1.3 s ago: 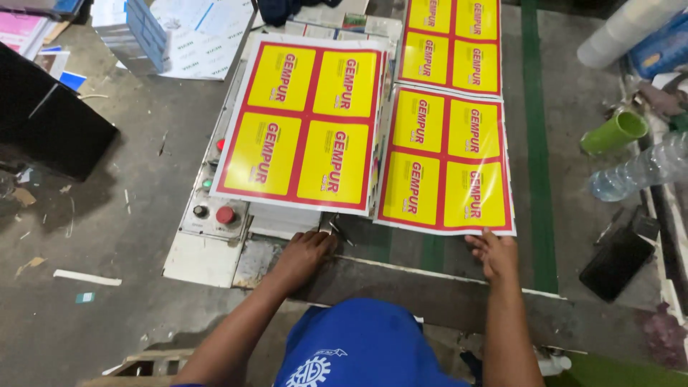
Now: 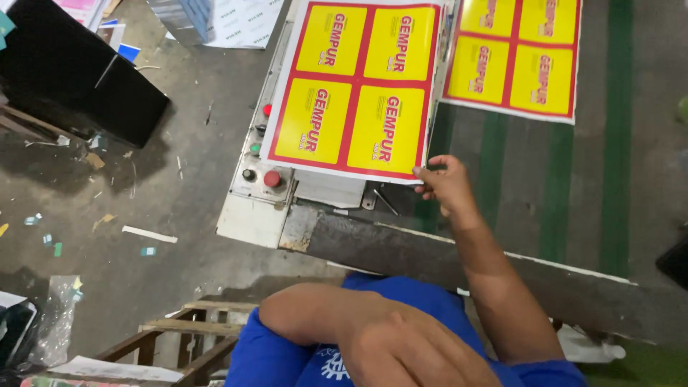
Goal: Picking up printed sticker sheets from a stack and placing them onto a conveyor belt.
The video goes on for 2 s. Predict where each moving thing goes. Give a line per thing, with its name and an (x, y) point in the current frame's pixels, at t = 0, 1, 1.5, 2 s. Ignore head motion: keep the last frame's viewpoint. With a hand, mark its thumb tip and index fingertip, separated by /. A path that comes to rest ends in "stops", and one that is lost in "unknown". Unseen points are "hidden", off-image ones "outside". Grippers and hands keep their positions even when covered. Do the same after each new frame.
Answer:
yellow and red GEMPUR sticker sheet: (356, 86) (407, 130) (377, 86) (520, 98)
yellow and red GEMPUR sticker sheet: hidden hidden (293, 101) (343, 89)
left hand: outside (332, 214)/(335, 198) (328, 170)/(299, 138) (358, 194)/(354, 156)
right hand: (417, 170)/(430, 163) (484, 218)/(480, 215) (443, 165)/(442, 162) (602, 175)/(610, 168)

